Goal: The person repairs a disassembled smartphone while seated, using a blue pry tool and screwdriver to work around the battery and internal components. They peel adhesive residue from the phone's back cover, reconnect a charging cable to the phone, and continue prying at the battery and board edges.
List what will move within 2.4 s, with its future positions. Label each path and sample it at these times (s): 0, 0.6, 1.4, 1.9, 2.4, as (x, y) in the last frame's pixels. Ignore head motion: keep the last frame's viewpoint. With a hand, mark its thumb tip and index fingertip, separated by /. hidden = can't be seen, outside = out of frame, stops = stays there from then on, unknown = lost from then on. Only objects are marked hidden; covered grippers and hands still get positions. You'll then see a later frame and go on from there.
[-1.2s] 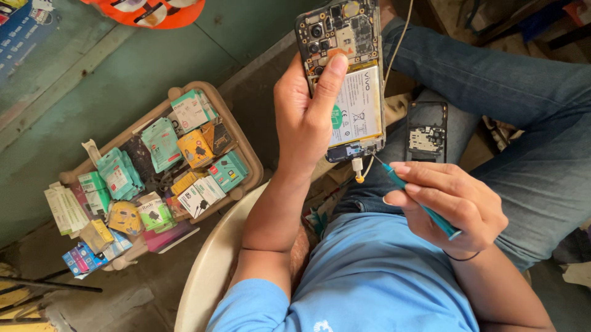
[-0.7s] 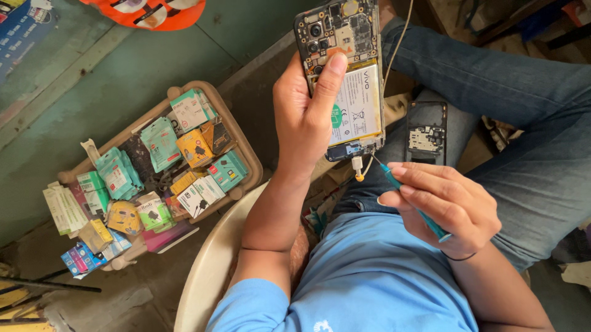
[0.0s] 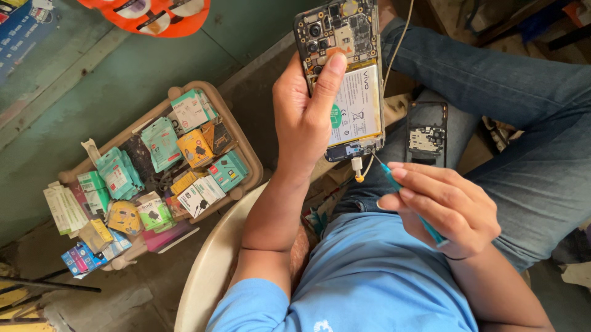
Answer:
teal precision screwdriver: (410, 200) (412, 198) (422, 195) stops
right hand: (377, 191)/(409, 188) (378, 190)/(412, 187) (389, 188)/(423, 183) (386, 190)/(418, 184) (391, 190)/(427, 183)

